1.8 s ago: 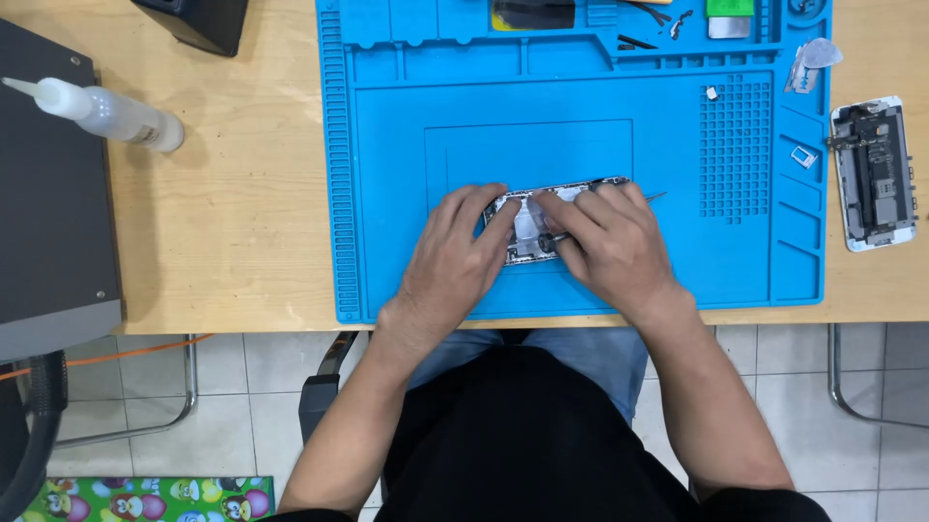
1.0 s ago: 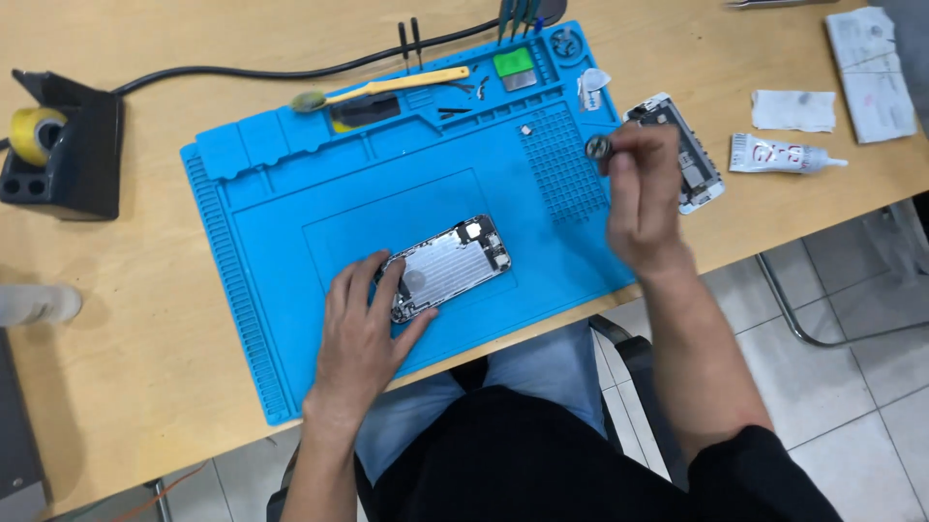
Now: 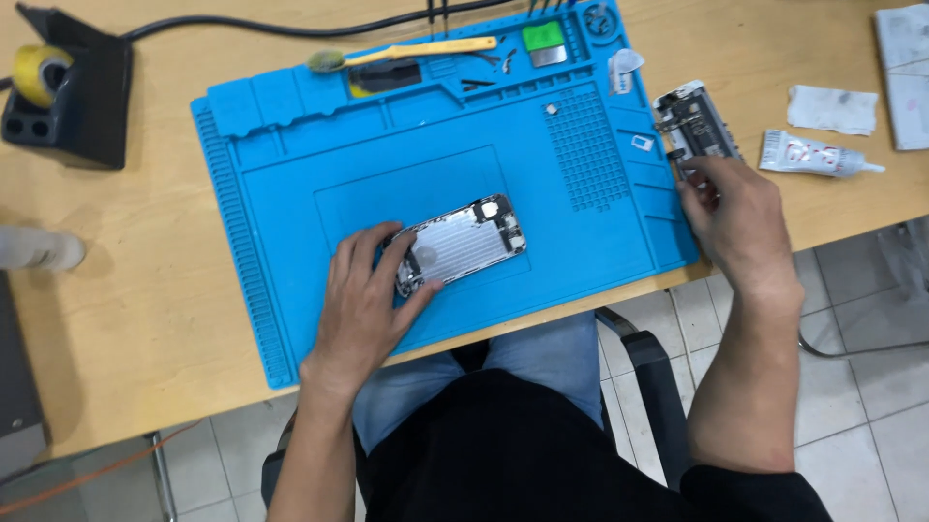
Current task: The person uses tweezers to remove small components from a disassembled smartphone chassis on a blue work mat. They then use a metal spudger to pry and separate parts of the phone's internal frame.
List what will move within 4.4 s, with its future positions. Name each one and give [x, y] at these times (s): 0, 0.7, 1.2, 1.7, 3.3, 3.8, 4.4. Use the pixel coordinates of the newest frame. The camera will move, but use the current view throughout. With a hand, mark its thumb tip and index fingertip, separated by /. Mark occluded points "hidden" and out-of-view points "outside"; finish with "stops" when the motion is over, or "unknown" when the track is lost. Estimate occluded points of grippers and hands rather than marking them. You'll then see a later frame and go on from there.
open silver phone chassis: [457, 245] [455, 244] [449, 249] [450, 247] [419, 255] [388, 260] [394, 261]
long metal tweezers: hidden hidden hidden hidden hidden [396, 240] [379, 217]
left hand: [439, 282]/[415, 233] [393, 221]/[400, 238] [403, 233]/[394, 233] [402, 247]/[390, 246] [410, 298]/[378, 259] [396, 300]/[373, 263] [401, 303]/[375, 266]
right hand: [684, 186]/[686, 167] [623, 205]/[618, 195] [419, 239]/[416, 236] [420, 240]/[418, 234] unknown

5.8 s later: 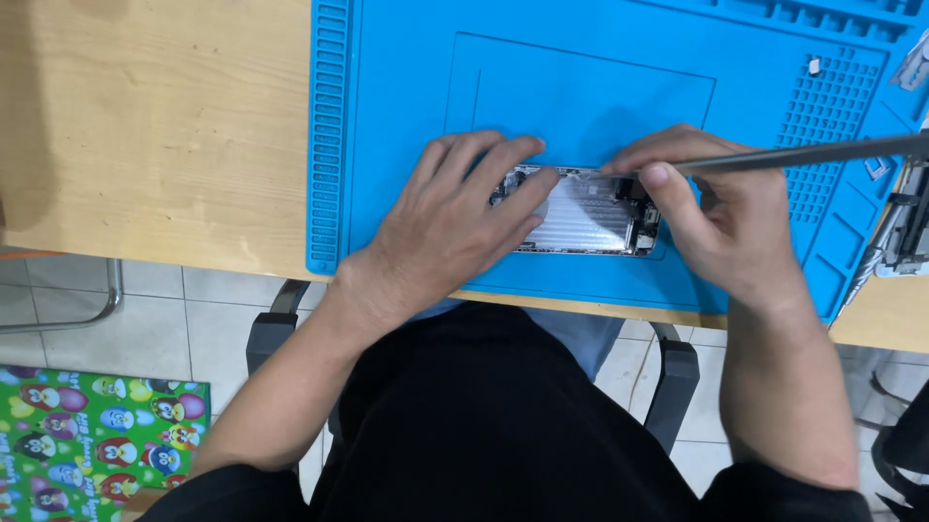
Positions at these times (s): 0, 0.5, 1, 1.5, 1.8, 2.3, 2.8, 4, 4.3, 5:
long metal tweezers: [769, 160] [836, 297] [876, 356] outside outside outside outside [715, 518] [717, 516] [753, 455]
tiny dark metal phone component: hidden hidden hidden hidden [685, 453] [684, 466] [676, 442] [662, 400] [663, 373] [671, 338]
left hand: [530, 199]/[544, 172] [560, 179]/[559, 185] [632, 243]/[620, 243] [698, 476]/[709, 467] outside/[691, 472] [683, 480]/[684, 466] [685, 465]/[677, 446] [681, 426]/[669, 418] [675, 386]/[634, 388] [684, 362]/[664, 354]
right hand: [646, 162]/[618, 167] [781, 261]/[730, 238] [808, 288]/[776, 263] [683, 434]/[674, 405] [702, 459]/[693, 435] [713, 475]/[691, 442] outside/[746, 486] [677, 479]/[668, 439] [678, 459]/[668, 402] [730, 429]/[701, 366]

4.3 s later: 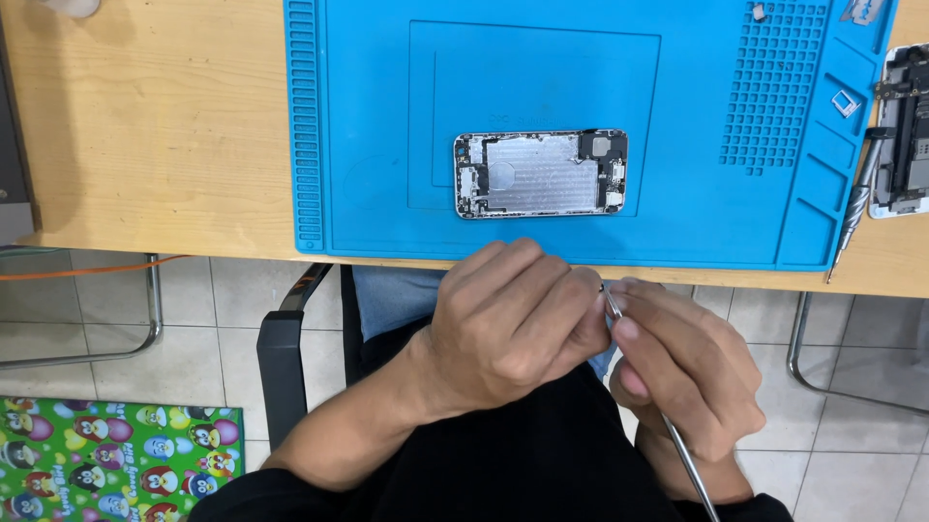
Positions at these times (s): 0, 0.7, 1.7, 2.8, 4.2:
long metal tweezers: [668, 423] [695, 356] [758, 297] outside outside
tiny dark metal phone component: [601, 287] [600, 248] [589, 221] outside outside
left hand: [599, 285]/[575, 304] [596, 253]/[594, 263] [587, 240]/[587, 231] outside outside
right hand: [625, 370]/[619, 324] [668, 332]/[644, 282] [603, 216]/[605, 209] outside/[599, 5] outside/[607, 13]

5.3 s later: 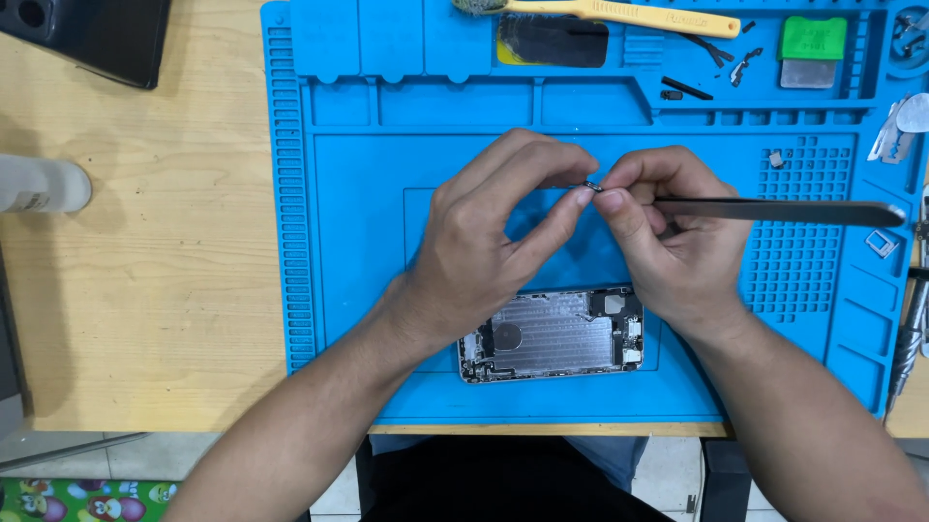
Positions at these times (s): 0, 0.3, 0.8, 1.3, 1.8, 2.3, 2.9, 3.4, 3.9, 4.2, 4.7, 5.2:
long metal tweezers: [769, 210] [743, 203] [740, 283] [728, 337] [733, 349] [731, 354] [707, 348] [714, 354] [780, 308] [803, 257] [794, 230] [791, 230]
tiny dark metal phone component: [592, 187] [597, 194] [604, 204] [600, 204] [606, 207] [608, 210] [602, 212] [610, 210] [603, 215] stops
left hand: [587, 194]/[595, 176] [584, 198]/[588, 204] [592, 213]/[599, 201] [589, 210]/[587, 210] [596, 215]/[590, 210] [594, 215]/[591, 207] [591, 217]/[578, 220] [586, 215]/[580, 223] [594, 222]/[605, 202] [593, 222]/[601, 201] stops
right hand: [601, 190]/[607, 184] [602, 198]/[602, 194] [608, 206]/[608, 189] [601, 209]/[605, 195] [606, 210]/[614, 208] [612, 212]/[617, 210] [608, 212]/[613, 211] [614, 212]/[617, 212] [617, 205]/[616, 207] [610, 208]/[610, 212] stops

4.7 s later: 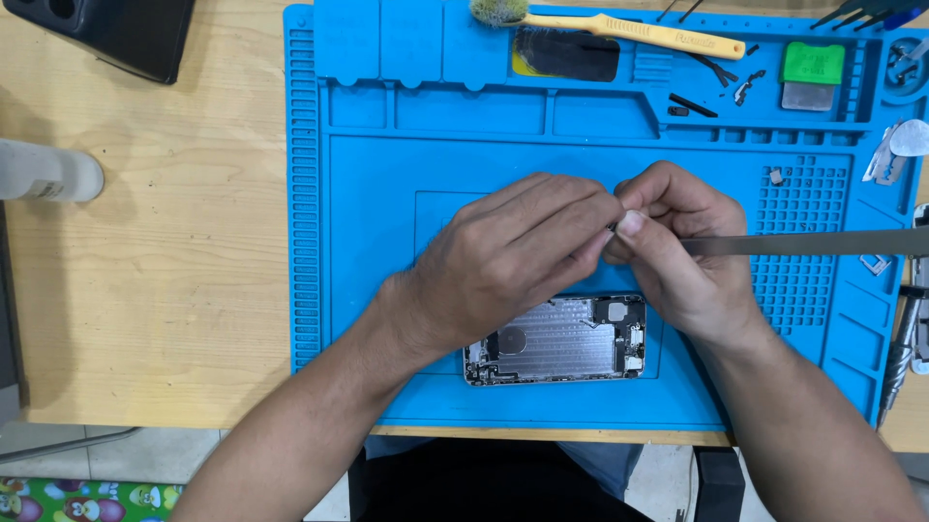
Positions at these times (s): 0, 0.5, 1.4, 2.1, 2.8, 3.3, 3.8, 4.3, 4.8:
long metal tweezers: [801, 244] [799, 244] [625, 220] [833, 125] outside [882, 127] [875, 141] [874, 141] outside
tiny dark metal phone component: [614, 228] [618, 230] [616, 183] hidden hidden [687, 142] [687, 142] [687, 142] hidden
left hand: [606, 225]/[611, 214] [608, 231]/[615, 215] [509, 153]/[544, 143] [498, 112]/[502, 117] [652, 184]/[705, 143] [644, 131]/[662, 131] [639, 124]/[654, 124] [661, 155]/[674, 147] [654, 170]/[688, 140]
right hand: [622, 217]/[618, 225] [628, 215]/[625, 227] [626, 188]/[622, 182] [790, 114]/[790, 159] outside/[889, 129] [810, 112]/[777, 129] [785, 119]/[765, 132] [790, 114]/[763, 130] [854, 99]/[789, 123]

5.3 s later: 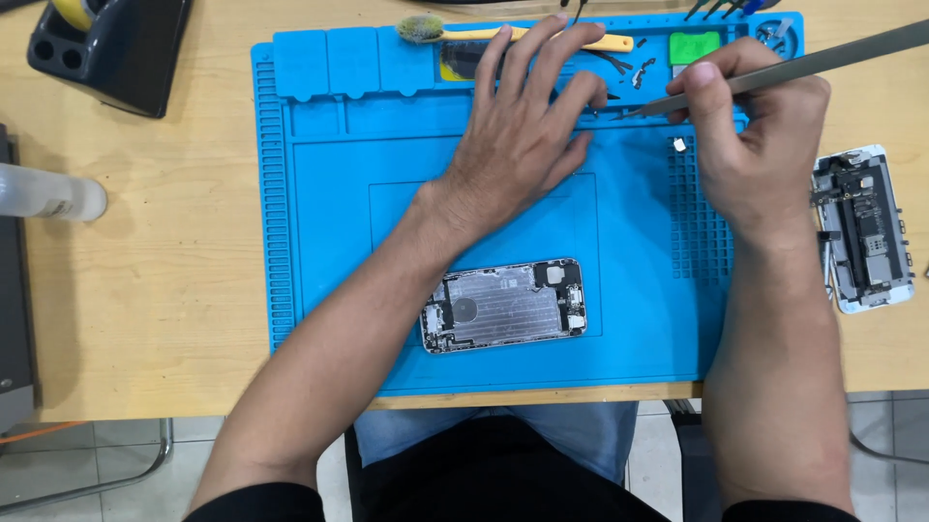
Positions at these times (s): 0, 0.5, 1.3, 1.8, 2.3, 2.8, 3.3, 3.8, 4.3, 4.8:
long metal tweezers: [777, 73] [778, 81] [710, 105] [852, 56] [803, 87] [899, 58] outside [762, 118] [614, 162] [495, 197]
tiny dark metal phone component: hidden hidden [584, 116] [696, 108] [766, 178] stops
left hand: [568, 125]/[584, 108] [584, 173]/[571, 162] [543, 99]/[535, 105] [563, 119]/[559, 123] [608, 171]/[601, 174] [675, 147]/[678, 153] [763, 149]/[759, 157] [691, 153]/[707, 137] [455, 368]/[420, 278] [438, 368]/[424, 296]
right hand: [685, 64]/[668, 93] [697, 72]/[699, 73] [643, 105]/[645, 103] [811, 37]/[789, 78] [752, 94]/[750, 117] outside/[909, 53] outside unknown

